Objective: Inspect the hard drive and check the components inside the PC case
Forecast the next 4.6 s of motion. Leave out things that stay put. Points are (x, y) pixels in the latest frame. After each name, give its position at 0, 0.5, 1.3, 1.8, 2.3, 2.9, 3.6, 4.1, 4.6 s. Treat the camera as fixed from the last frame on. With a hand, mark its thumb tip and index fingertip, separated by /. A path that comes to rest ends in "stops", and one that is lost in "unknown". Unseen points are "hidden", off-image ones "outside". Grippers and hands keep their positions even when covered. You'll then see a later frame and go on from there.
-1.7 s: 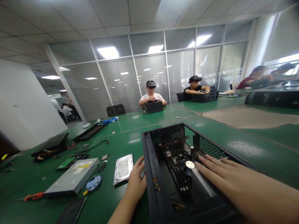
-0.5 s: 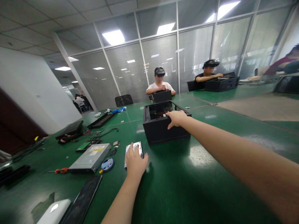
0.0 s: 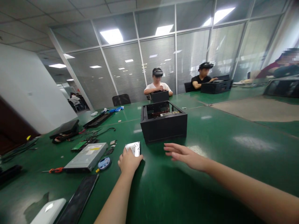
silver 3.5-inch hard drive: (132, 154) (151, 148) (174, 159) (171, 160) (169, 158) (169, 154) (164, 155) (153, 154) hidden
left hand: (141, 155)/(132, 148) (154, 159)/(146, 140) (162, 155)/(154, 145) (160, 153)/(157, 146) (159, 152)/(157, 146) (176, 172)/(163, 146) (161, 164)/(161, 154) (142, 149)/(159, 148) unknown
right hand: (172, 152)/(166, 144) (179, 151)/(168, 152) (175, 153)/(170, 153) (177, 157)/(168, 154) (178, 157)/(169, 153) (178, 158)/(169, 151) (175, 169)/(172, 171) (171, 171)/(167, 175) (176, 183)/(176, 183)

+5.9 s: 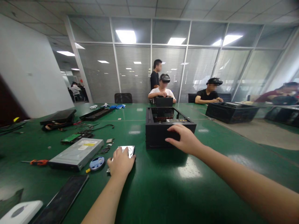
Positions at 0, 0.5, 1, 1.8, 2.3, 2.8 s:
black open PC case: (169, 128) (169, 128) (177, 142) (228, 188) stops
red graphics card: hidden hidden hidden (188, 146) (181, 145) (176, 141)
right hand: (167, 141)/(168, 132) (161, 120)/(165, 121) (177, 150)/(173, 133) (203, 155)/(187, 144) (187, 149)/(179, 140) (182, 137)/(174, 138)

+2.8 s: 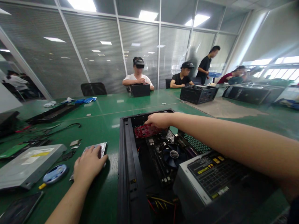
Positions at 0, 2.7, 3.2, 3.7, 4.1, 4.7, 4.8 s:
black open PC case: (182, 171) (182, 171) (182, 171) (182, 171) (174, 166) (147, 123) (145, 120)
red graphics card: (149, 131) (155, 131) (156, 133) (153, 136) stops
right hand: (153, 126)/(147, 127) (156, 129)/(153, 126) (157, 134)/(152, 130) (204, 200)/(173, 184) (214, 214)/(203, 180) (149, 126)/(152, 116) (146, 120)/(150, 113)

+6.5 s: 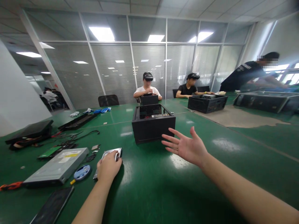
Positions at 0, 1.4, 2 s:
silver 3.5-inch hard drive: (108, 162) (111, 160) (117, 154)
left hand: (120, 158)/(118, 152) (121, 156)/(109, 154) (124, 157)/(114, 145)
right hand: (190, 128)/(169, 129) (186, 139)/(171, 144) (183, 141)/(170, 147)

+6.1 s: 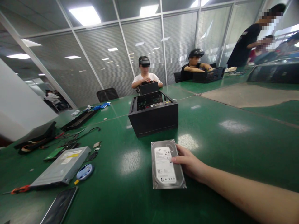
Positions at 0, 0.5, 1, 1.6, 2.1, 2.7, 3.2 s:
black open PC case: (154, 114) (154, 114) (154, 114) (154, 114) (154, 114) (154, 115) (158, 124)
silver 3.5-inch hard drive: (167, 164) (165, 163) (161, 155) (117, 153) (108, 156) stops
right hand: (172, 162)/(166, 147) (172, 161)/(166, 145) (176, 165)/(163, 146) (178, 163)/(164, 148) (168, 152)/(160, 138) (141, 105)/(151, 105) (157, 131)/(155, 113)

